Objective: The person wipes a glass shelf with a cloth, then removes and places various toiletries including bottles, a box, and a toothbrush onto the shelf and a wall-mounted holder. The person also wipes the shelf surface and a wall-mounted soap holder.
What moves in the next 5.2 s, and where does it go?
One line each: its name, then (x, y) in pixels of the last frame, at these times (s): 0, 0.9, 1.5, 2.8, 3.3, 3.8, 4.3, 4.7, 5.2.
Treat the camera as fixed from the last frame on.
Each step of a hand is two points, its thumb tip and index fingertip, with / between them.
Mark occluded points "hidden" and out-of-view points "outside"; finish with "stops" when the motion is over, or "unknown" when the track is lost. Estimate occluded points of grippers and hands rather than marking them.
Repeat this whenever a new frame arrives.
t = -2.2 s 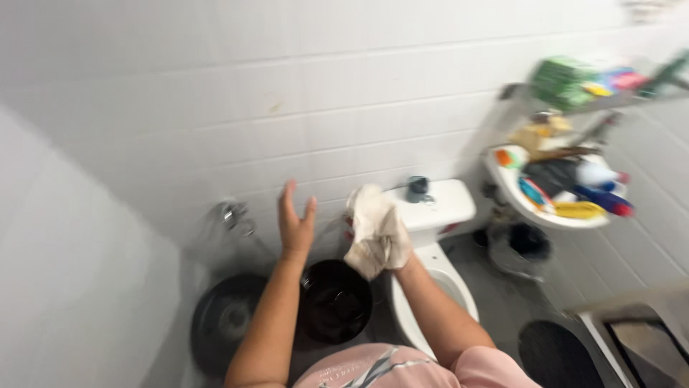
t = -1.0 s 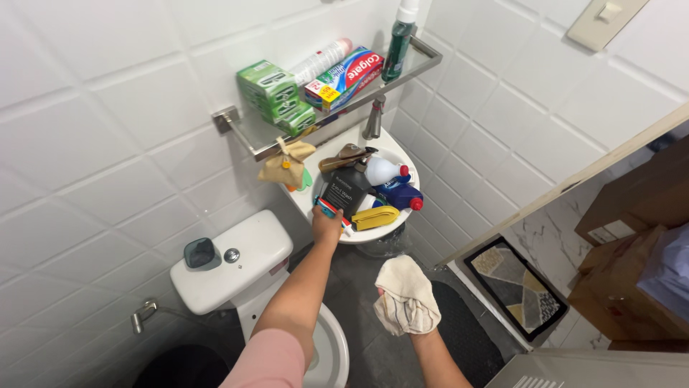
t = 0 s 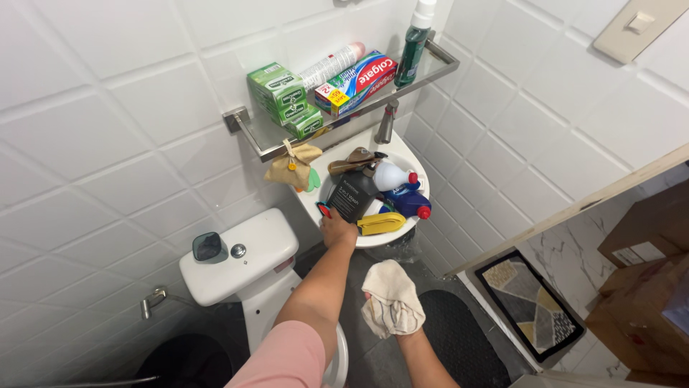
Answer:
white cloth: (392, 299) (354, 278) outside outside outside outside hidden hidden hidden
Colgate toothpaste tube: (325, 211) (253, 276) outside hidden hidden hidden hidden hidden hidden
orange disposable razor: hidden (282, 268) outside hidden hidden hidden hidden hidden hidden
left hand: (352, 223)/(333, 209) (265, 294)/(255, 250) outside unknown
right hand: (396, 285)/(389, 269) (351, 253)/(333, 249) outside unknown

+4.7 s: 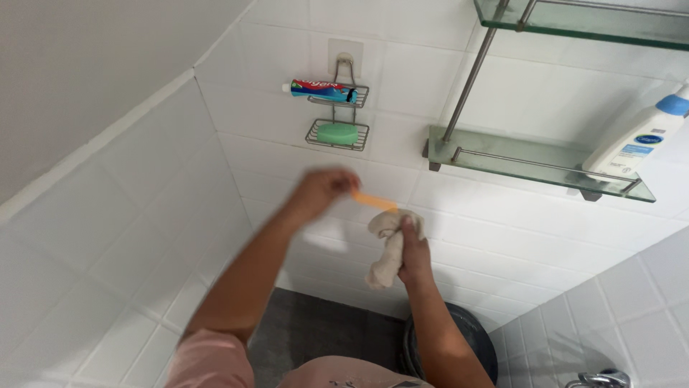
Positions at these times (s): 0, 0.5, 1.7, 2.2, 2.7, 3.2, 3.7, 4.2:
white cloth: (391, 246) (404, 258) (405, 260) (405, 260) (393, 217) (382, 127) (379, 136) (372, 113)
Colgate toothpaste tube: (323, 92) (323, 92) (323, 92) (323, 92) (323, 92) (314, 82) (310, 77) (303, 73)
orange disposable razor: (374, 200) (337, 88) (355, 84) (358, 86) (344, 83) (342, 80) (353, 81) (339, 71)
left hand: (351, 185)/(356, 184) (316, 82)/(318, 76) (331, 64)/(337, 63) (324, 66)/(330, 63) (312, 89)/(288, 62) (295, 86)/(292, 75) (297, 85)/(297, 72) (296, 87)/(287, 70)
right hand: (408, 218)/(398, 222) (418, 231)/(407, 234) (416, 234)/(405, 239) (417, 235)/(406, 238) (406, 183)/(397, 192) (365, 90)/(364, 83) (373, 95)/(374, 93) (361, 75)/(364, 74)

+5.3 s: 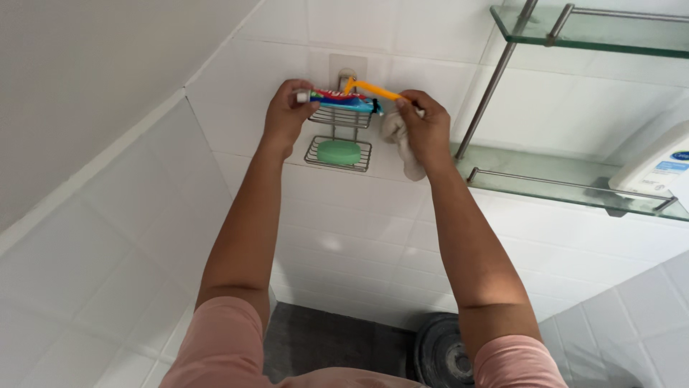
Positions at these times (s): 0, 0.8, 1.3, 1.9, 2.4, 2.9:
white cloth: (403, 142) (406, 142) (400, 136) (436, 154) (442, 153) (394, 144)
Colgate toothpaste tube: (339, 100) (353, 107) (354, 109) (341, 105) (344, 107) (352, 109)
orange disposable razor: (374, 89) (380, 87) (369, 91) (357, 100) stops
left hand: (318, 104)/(312, 86) (360, 139)/(349, 105) (354, 137)/(350, 105) (327, 98)/(339, 90) (331, 100)/(335, 98) (341, 108)/(345, 87)
right hand: (400, 101)/(399, 97) (406, 99)/(405, 99) (396, 97)/(397, 96) (368, 112)/(374, 104) (376, 109)/(381, 100) (386, 111)/(391, 103)

